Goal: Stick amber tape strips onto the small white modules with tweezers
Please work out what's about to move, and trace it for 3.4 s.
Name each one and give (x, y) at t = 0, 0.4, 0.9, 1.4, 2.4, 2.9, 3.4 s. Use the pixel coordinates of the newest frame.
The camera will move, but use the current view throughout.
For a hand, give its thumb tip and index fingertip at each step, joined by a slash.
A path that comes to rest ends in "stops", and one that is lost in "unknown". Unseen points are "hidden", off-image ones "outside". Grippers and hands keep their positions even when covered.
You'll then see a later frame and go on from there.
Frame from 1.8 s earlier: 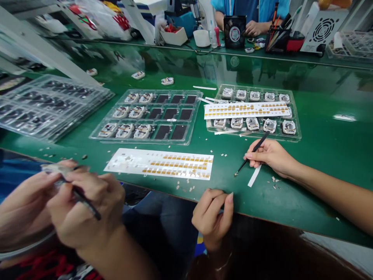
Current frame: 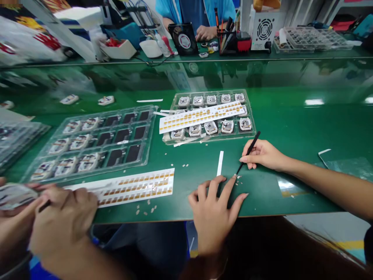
black tweezers: (249, 152) (251, 148) (250, 150) (252, 146) (196, 145) (198, 147) (200, 147)
left hand: (242, 191)/(235, 179) (241, 191)/(236, 179) (37, 199)/(94, 199) (73, 191)/(100, 204) unknown
right hand: (239, 163)/(245, 157) (243, 151)/(248, 148) (245, 155)/(249, 149) (248, 149)/(250, 146) (182, 149)/(197, 145) (185, 150)/(199, 145) (189, 148)/(199, 145)

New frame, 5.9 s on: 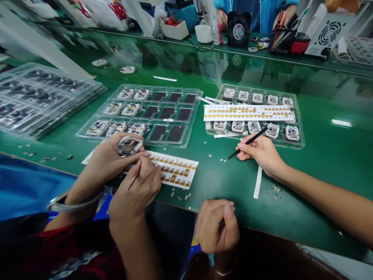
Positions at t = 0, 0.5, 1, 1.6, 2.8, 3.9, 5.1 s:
black tweezers: (247, 143) (249, 143) (249, 145) (278, 141) (310, 164) (251, 143) (248, 146)
white backing paper strip: (258, 182) (258, 182) (258, 182) (295, 188) (323, 204) (239, 197) (233, 187)
right hand: (233, 146)/(241, 145) (236, 144)/(243, 143) (236, 148)/(241, 147) (271, 144)/(274, 144) (309, 161)/(305, 161) (241, 143)/(249, 141) (236, 154)/(241, 149)

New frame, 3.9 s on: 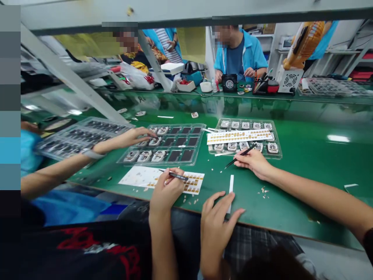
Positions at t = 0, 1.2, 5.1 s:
black tweezers: (240, 156) (238, 159) (257, 152)
left hand: (164, 166)/(173, 183) (213, 191)/(214, 191) unknown
right hand: (233, 157)/(238, 155) (229, 165)/(234, 162) (247, 151)/(250, 154)

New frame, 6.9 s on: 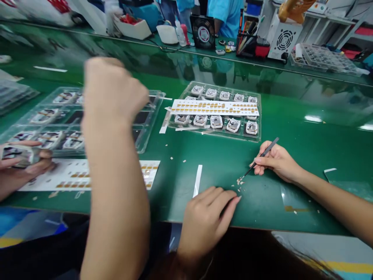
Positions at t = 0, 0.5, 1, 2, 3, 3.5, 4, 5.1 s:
black tweezers: (260, 157) (260, 158) (263, 152) (204, 141) (203, 141) stops
right hand: (253, 159)/(260, 153) (251, 166)/(258, 158) (259, 152)/(263, 150) (192, 144)/(201, 140) (190, 143)/(201, 140) (189, 143)/(200, 140) stops

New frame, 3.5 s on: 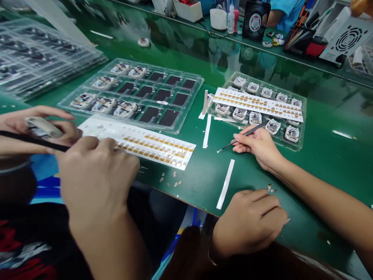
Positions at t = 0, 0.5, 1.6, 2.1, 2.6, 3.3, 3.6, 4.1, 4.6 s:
black tweezers: (241, 137) (241, 137) (241, 138) (297, 158) (301, 174) (327, 160) (354, 139) (346, 132) (336, 131)
clear plastic tray of white modules: (259, 109) (259, 109) (259, 109) (259, 109) (259, 109) (259, 109) (259, 109) (264, 111) (271, 103)
left hand: (287, 218)/(277, 220) (288, 217)/(277, 221) (294, 227)/(278, 214) unknown
right hand: (229, 136)/(239, 135) (228, 137)/(240, 134) (227, 137)/(239, 135) (286, 158)/(291, 155) (290, 178)/(293, 171) (332, 155)/(322, 157) (372, 133)/(352, 139) (345, 119)/(338, 130) (339, 120)/(334, 129)

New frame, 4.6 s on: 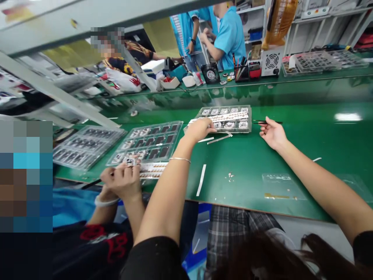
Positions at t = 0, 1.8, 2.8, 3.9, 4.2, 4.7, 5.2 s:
black tweezers: (268, 122) (177, 166) (174, 172) (173, 170) (173, 171) (198, 153) (239, 157)
clear plastic tray of white modules: (222, 120) (217, 132) stops
left hand: (215, 131)/(212, 129) (148, 171)/(150, 169) (149, 172)/(147, 169) (140, 171)/(133, 170) (142, 172)/(133, 169) (145, 173)/(135, 168) (141, 168)/(138, 169)
right hand: (263, 115)/(267, 121) (166, 175)/(183, 161) (162, 176)/(179, 166) (162, 175)/(179, 165) (162, 176)/(179, 166) (189, 157)/(204, 149) (231, 159)/(242, 152)

